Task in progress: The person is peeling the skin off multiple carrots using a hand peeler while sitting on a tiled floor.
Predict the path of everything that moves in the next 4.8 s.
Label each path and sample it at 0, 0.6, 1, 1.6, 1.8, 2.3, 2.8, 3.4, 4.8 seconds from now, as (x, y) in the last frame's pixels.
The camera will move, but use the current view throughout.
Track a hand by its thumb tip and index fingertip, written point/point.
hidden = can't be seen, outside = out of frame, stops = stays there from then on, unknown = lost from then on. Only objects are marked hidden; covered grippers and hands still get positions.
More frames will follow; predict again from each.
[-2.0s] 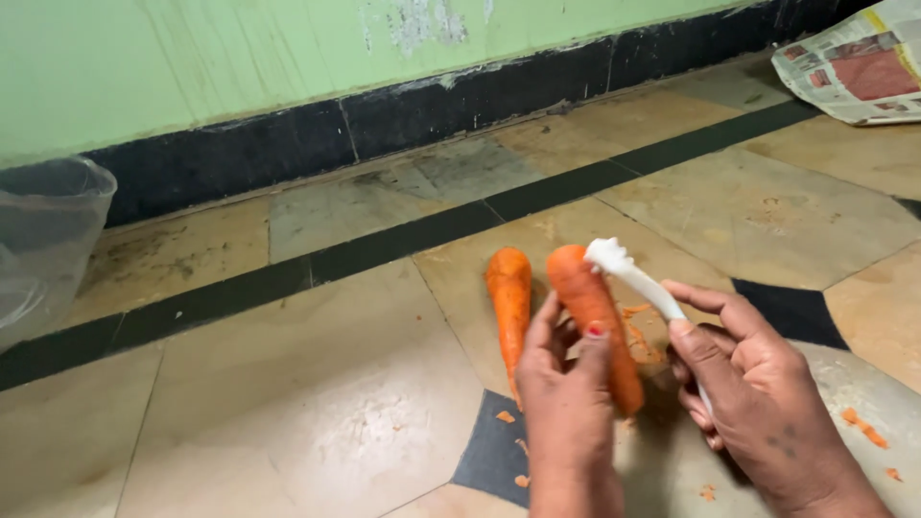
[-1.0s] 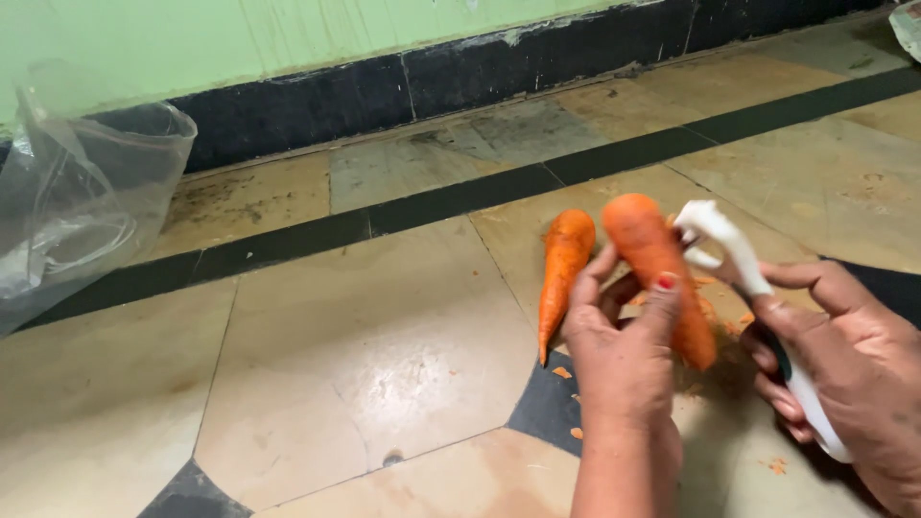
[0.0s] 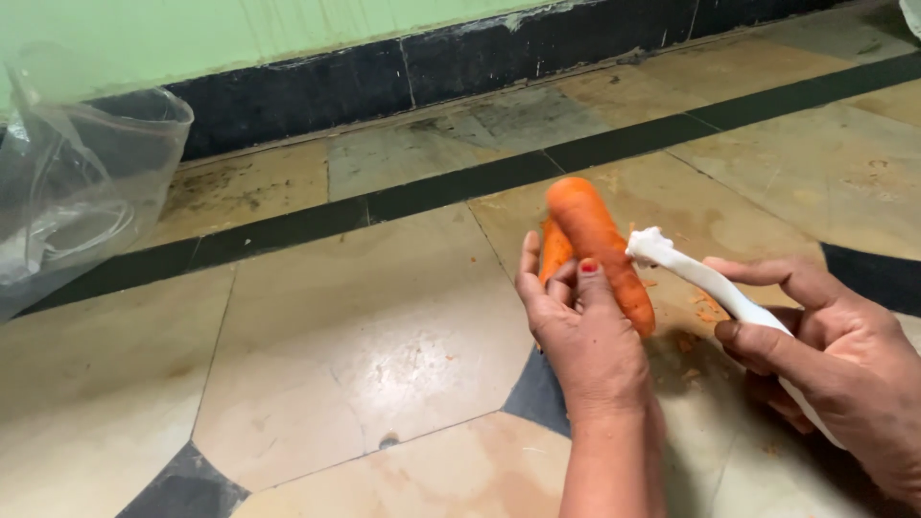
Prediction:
orange carrot: (600, 253) (643, 245) (575, 230) (642, 249) (636, 250) (605, 258) (587, 258) (641, 260) (654, 251)
white hand peeler: (737, 305) (745, 281) (715, 304) (740, 271) (739, 276) (719, 289) (720, 310) (748, 297) (748, 303)
left hand: (591, 258)/(535, 222) (662, 266)/(608, 212) (586, 252)/(547, 207) (648, 254)/(634, 214) (652, 265)/(612, 219) (629, 270)/(575, 234) (599, 252)/(569, 230) (665, 261)/(622, 229) (672, 256)/(614, 216)
right hand: (733, 332)/(719, 275) (742, 297)/(733, 247) (717, 334)/(702, 280) (750, 287)/(734, 248) (753, 297)/(725, 252) (739, 309)/(710, 267) (745, 335)/(724, 290) (768, 302)/(743, 275) (748, 330)/(731, 293)

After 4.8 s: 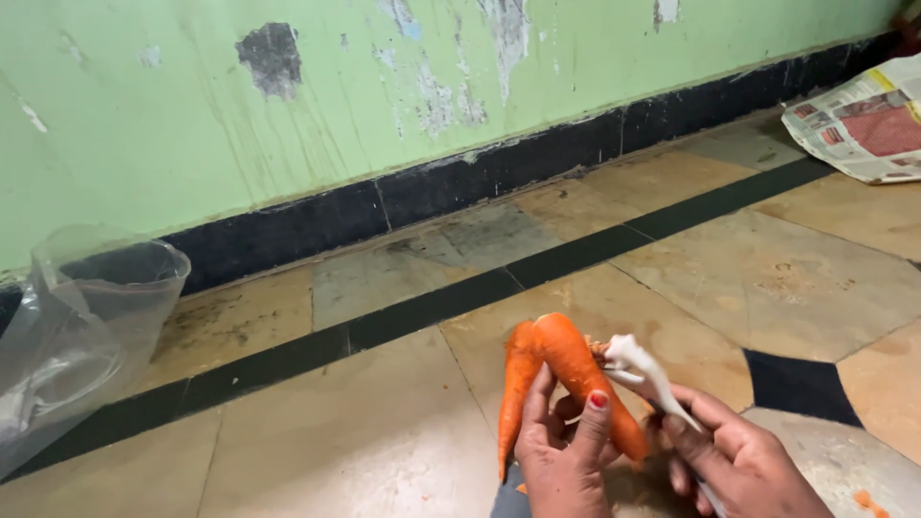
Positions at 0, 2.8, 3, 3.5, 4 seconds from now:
orange carrot: (587, 383) (641, 376) (654, 372) (643, 383) (602, 401)
white hand peeler: (673, 409) (705, 404) (716, 401) (703, 417) (683, 366)
right hand: (674, 435)/(662, 398) (684, 418)/(689, 376) (691, 410)/(691, 376) (666, 417)/(669, 375) (666, 364)/(660, 362)

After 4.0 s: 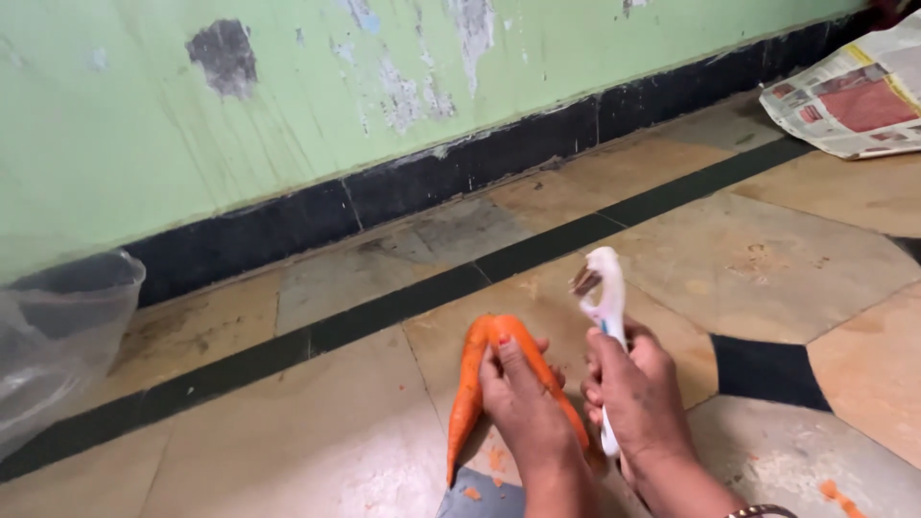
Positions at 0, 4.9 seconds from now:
orange carrot: (538, 374) (546, 288)
white hand peeler: (610, 334) (592, 311)
left hand: (497, 342)/(516, 334) outside
right hand: (591, 333)/(592, 332) (563, 319)/(564, 296)

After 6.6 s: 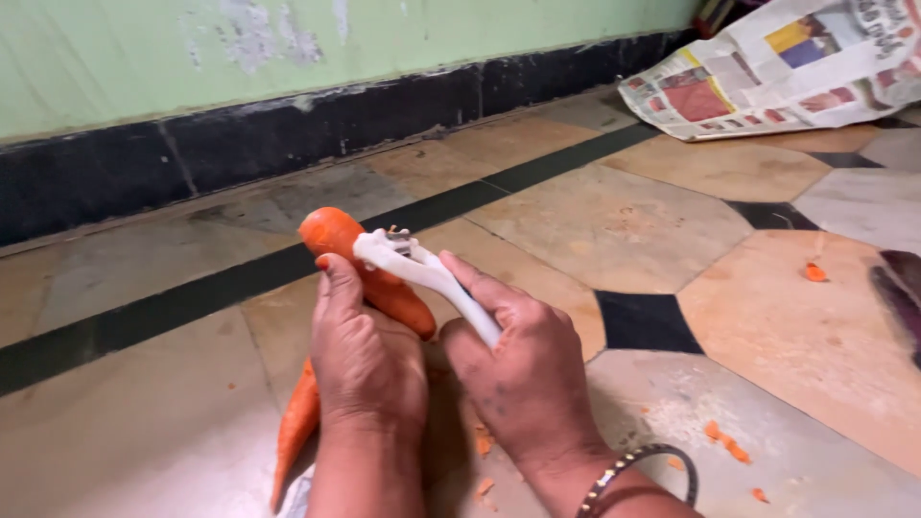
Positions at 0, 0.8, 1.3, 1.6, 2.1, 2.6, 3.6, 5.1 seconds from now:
orange carrot: (368, 275) (350, 273) (359, 268) (358, 268) (372, 280) (294, 273) (225, 291) (260, 294)
white hand peeler: (449, 286) (440, 296) (507, 264) (447, 239) (460, 179) (419, 238) (349, 282) (357, 299)
left hand: (322, 257)/(350, 229) (299, 271)/(344, 233) (310, 256)/(320, 227) (311, 254)/(318, 229) (319, 261)/(353, 241) (263, 255)/(268, 235) (200, 285)/(192, 264) (236, 293)/(252, 269)
right hand: (459, 325)/(447, 251) (436, 319)/(447, 271) (502, 261)/(476, 273) (460, 205)/(430, 243) (471, 188)/(443, 211) (430, 263)/(414, 233) (375, 318)/(358, 278) (383, 323)/(359, 294)

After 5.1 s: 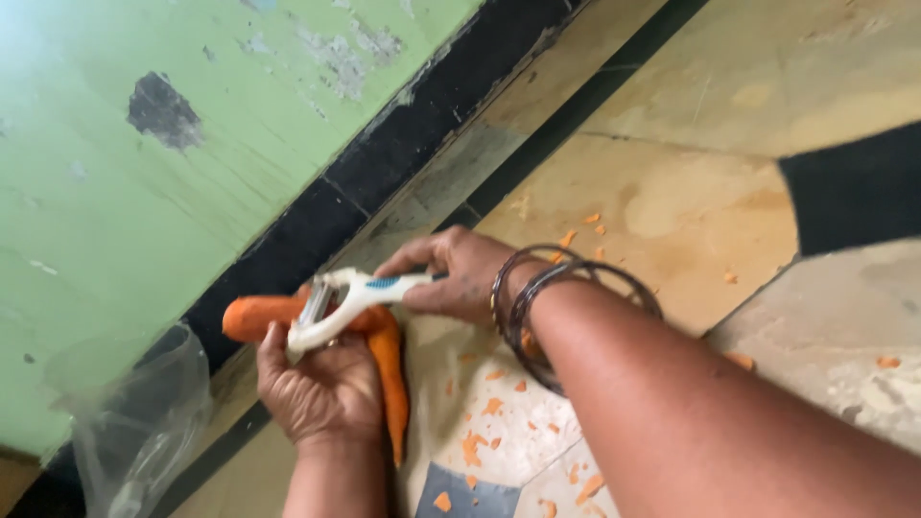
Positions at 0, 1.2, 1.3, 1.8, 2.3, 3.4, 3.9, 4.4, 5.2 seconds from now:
orange carrot: (299, 317) (328, 288) (324, 291) (313, 295) (332, 279) (336, 285) (340, 288) (319, 300) (323, 294)
white hand peeler: (374, 289) (371, 249) (377, 255) (369, 226) (373, 251) (385, 253) (389, 251) (385, 224) (372, 260)
left hand: (269, 327)/(286, 297) (313, 290)/(285, 269) (306, 291)/(282, 272) (287, 304)/(268, 287) (312, 286)/(288, 261) (287, 299)/(314, 263) (287, 300)/(314, 268) (270, 311)/(301, 284) (289, 303)/(271, 294)
right hand: (408, 305)/(382, 281) (394, 269)/(372, 233) (402, 274)/(378, 240) (395, 258)/(370, 212) (401, 281)/(373, 235) (406, 277)/(382, 239) (409, 270)/(389, 238) (410, 250)/(392, 218) (400, 283)/(377, 250)

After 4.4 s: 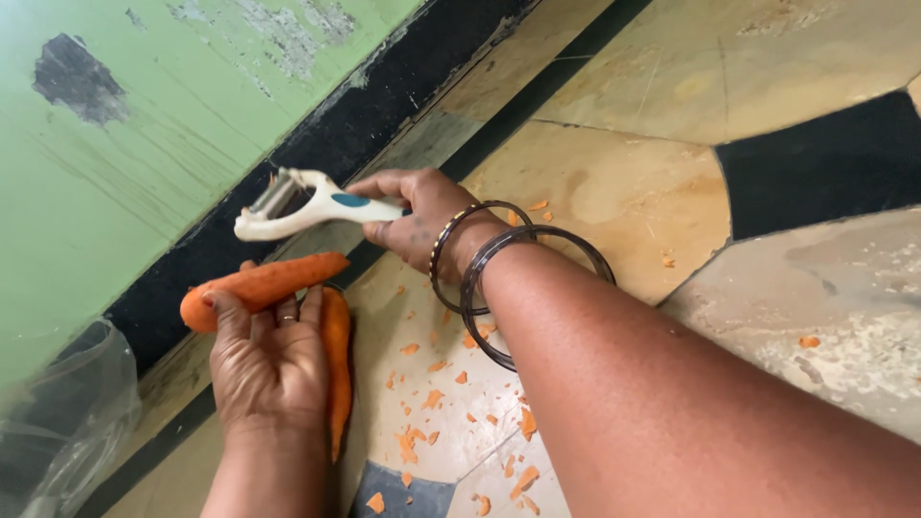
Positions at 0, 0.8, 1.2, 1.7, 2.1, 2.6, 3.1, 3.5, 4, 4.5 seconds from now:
orange carrot: (265, 285) (269, 278) (280, 286) (296, 276) (266, 291) (278, 277) (255, 285) (263, 293) (241, 274) (234, 297)
white hand peeler: (338, 204) (324, 241) (332, 225) (318, 236) (319, 252) (320, 195) (323, 244) (319, 211) (312, 237) (302, 207)
left hand: (208, 296)/(245, 269) (230, 287)/(211, 279) (220, 308)/(249, 275) (228, 276)/(264, 239) (208, 302)/(233, 267) (219, 290)/(259, 255) (198, 293)/(240, 259) (213, 304)/(247, 271) (202, 282)/(225, 252) (192, 321)/(236, 279)
right hand: (365, 232)/(346, 198) (354, 265)/(329, 231) (361, 253)/(349, 226) (341, 260)/(328, 232) (346, 282)/(334, 244) (330, 216)/(336, 201) (345, 246)/(343, 235) (335, 207)/(336, 213) (330, 238)/(327, 228) (326, 210)/(321, 200)

